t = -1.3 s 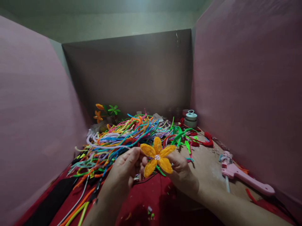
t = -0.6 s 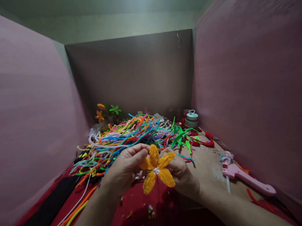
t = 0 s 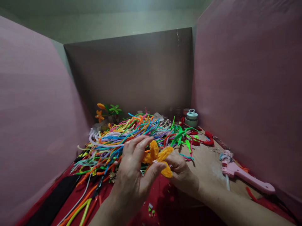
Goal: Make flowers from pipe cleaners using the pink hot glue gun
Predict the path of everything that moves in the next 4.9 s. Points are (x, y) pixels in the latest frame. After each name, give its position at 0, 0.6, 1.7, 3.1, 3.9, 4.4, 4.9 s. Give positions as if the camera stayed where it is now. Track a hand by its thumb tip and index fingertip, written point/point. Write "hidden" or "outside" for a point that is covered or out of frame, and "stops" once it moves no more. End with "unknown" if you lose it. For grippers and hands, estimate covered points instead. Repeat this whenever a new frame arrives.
orange pipe cleaner flower with wire stem: (157, 160) (159, 156) (158, 167) (167, 138) (166, 140) stops
left hand: (160, 161)/(155, 142) (165, 164)/(157, 140) (165, 156)/(162, 160) (159, 155)/(163, 158) (161, 157)/(162, 163) (159, 160)/(162, 162) (161, 155)/(161, 161)
right hand: (157, 168)/(154, 168) (162, 169)/(159, 167) (161, 166)/(154, 170) (163, 150)/(163, 149) (164, 158)/(160, 153) (161, 154)/(161, 152) (161, 155)/(158, 151)

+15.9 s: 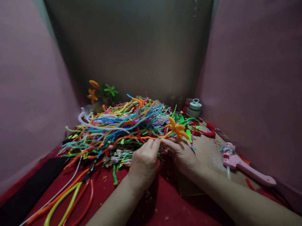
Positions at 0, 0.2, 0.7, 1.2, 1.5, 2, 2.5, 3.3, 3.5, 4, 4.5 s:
orange pipe cleaner flower with wire stem: (174, 129) (174, 129) (173, 126) (179, 132) (177, 129) (176, 126) (171, 122) (156, 133) (156, 133) (157, 133) (155, 141)
left hand: (156, 148)/(161, 142) (154, 148)/(163, 144) (162, 144)/(162, 148) (156, 144)/(161, 143) (158, 145)/(162, 146) (162, 144)/(163, 147) (163, 143)/(162, 149) (164, 146)/(162, 146) (163, 145)/(163, 148) (164, 148)/(162, 149) (161, 153)/(160, 162)
right hand: (163, 142)/(160, 139) (161, 142)/(156, 138) (163, 142)/(162, 139) (164, 142)/(159, 138) (163, 142)/(159, 139) (165, 141)/(162, 138) (164, 143)/(161, 137) (156, 155)/(152, 151) (155, 156)/(154, 157) (155, 155)/(154, 160) (155, 170)/(149, 174)

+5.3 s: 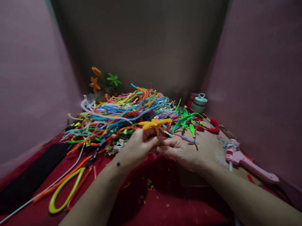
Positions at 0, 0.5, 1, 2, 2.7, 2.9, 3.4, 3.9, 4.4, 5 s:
left hand: (166, 139)/(165, 141) (165, 138)/(164, 133) (166, 134)/(160, 139) (163, 134)/(158, 142) (163, 132)/(161, 136) (166, 137)/(160, 141) (163, 136)/(163, 140) (165, 136)/(161, 138) (163, 137)/(165, 135) (166, 135)/(162, 137)

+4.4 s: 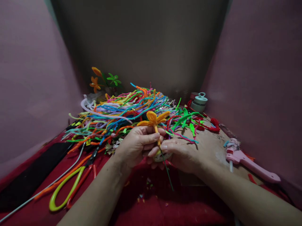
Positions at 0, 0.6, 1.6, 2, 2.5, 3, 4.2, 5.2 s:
orange pipe cleaner flower with wire stem: (155, 122) (156, 121) (173, 115) (178, 113) (175, 108) (183, 109) (258, 63) (267, 79)
small roll of floral tape: (162, 156) (162, 154) (166, 143) (168, 139) hidden hidden (214, 109) (222, 114)
left hand: (162, 135)/(164, 134) (165, 134)/(161, 136) (162, 130)/(155, 133) (165, 138)/(162, 142) (166, 134)/(165, 141) (169, 136)/(164, 137) (170, 127)/(170, 129) (178, 119)/(175, 116)
right hand: (161, 149)/(150, 158) (159, 145)/(151, 158) (162, 137)/(156, 137) (167, 130)/(156, 130) (167, 131)/(157, 126) (167, 129)/(162, 129) (217, 97)/(206, 99) (230, 103)/(221, 102)

